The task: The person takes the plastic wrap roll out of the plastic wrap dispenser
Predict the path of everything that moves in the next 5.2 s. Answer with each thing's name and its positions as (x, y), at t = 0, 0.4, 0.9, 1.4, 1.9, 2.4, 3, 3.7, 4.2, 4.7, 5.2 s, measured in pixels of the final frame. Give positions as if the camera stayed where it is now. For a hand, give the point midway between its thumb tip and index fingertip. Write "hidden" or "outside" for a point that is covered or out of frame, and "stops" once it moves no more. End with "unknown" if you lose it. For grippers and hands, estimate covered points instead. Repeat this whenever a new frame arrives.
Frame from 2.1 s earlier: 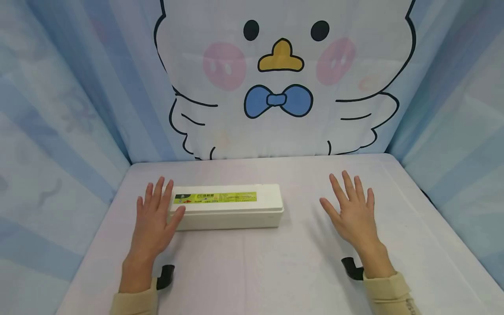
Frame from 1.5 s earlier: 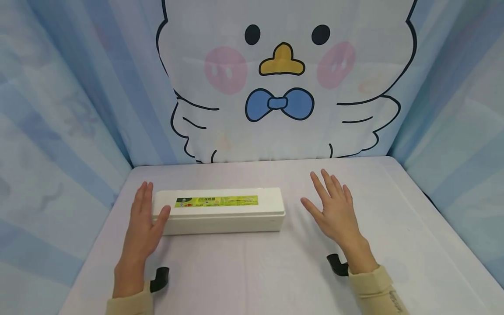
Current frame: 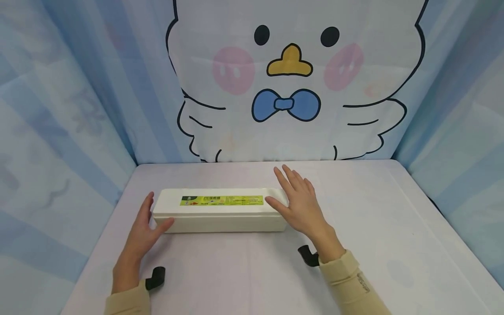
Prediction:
white dispenser lid with green label: (220, 202) (220, 202) (220, 202) (220, 202) (221, 203) (226, 192) (245, 181) (274, 172) (293, 171) (307, 175) (318, 180)
left hand: (166, 203) (168, 207) (171, 210) (175, 213) (175, 213) (175, 210) (175, 204) (180, 204) unknown
right hand: (273, 184) (263, 186) (250, 193) (246, 203) (248, 204) (256, 196) (278, 190) (301, 186) (318, 187) (330, 191) (340, 195)

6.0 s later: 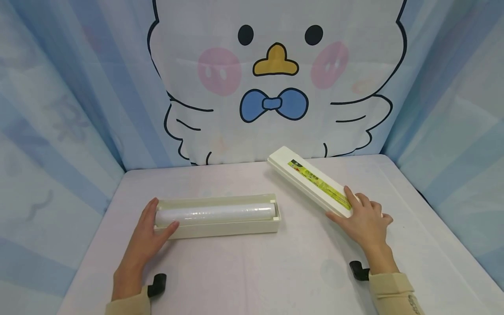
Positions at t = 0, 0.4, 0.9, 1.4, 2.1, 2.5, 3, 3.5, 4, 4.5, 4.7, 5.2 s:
white dispenser lid with green label: (317, 186) (322, 191) (327, 193) (328, 197) (328, 201) stops
right hand: (337, 199) (339, 203) (343, 205) (345, 210) (344, 219) (330, 197) (307, 192) (289, 192) (275, 194) (263, 200) (259, 202) (253, 207)

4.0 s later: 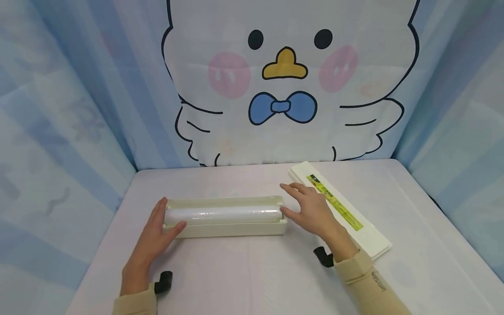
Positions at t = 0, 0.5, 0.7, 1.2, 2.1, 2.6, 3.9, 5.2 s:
right hand: (282, 196) (270, 201) (266, 204) (260, 209) (258, 209) (258, 203) (248, 208) (258, 207)

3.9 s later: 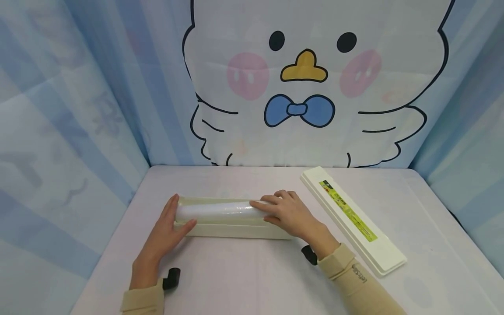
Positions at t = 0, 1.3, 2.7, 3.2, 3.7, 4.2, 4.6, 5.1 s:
plastic wrap roll: (235, 210) (240, 206) (282, 190) (299, 189) (314, 194) (326, 199) (331, 201) (331, 204)
right hand: (259, 211) (270, 210) (310, 202) (324, 203) (337, 208) (347, 213) (353, 215) (352, 218)

